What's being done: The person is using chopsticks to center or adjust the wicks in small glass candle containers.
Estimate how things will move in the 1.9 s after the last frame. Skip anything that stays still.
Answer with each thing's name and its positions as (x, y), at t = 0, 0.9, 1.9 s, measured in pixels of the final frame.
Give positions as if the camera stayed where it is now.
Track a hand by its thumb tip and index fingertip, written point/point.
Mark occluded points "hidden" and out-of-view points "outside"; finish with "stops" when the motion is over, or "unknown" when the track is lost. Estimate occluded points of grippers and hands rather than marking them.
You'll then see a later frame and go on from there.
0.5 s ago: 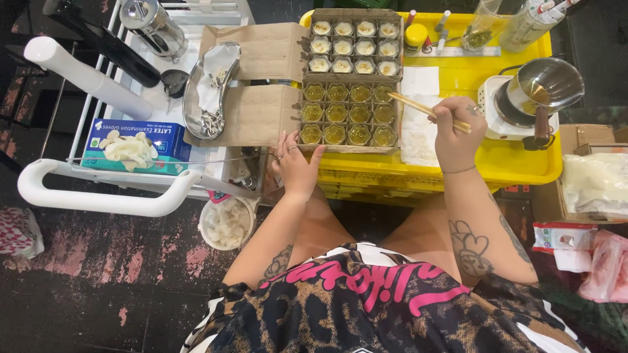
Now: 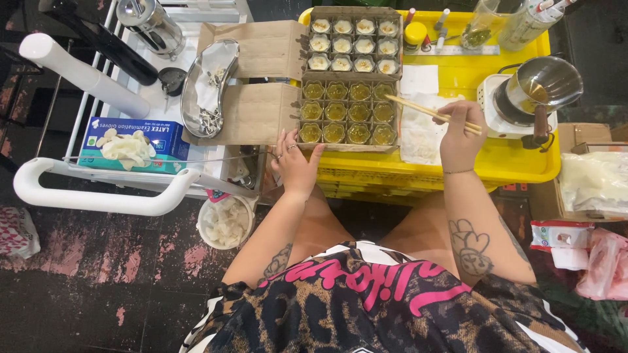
right hand: (459, 104)/(448, 111) (467, 105)/(467, 104) (465, 112)/(465, 112)

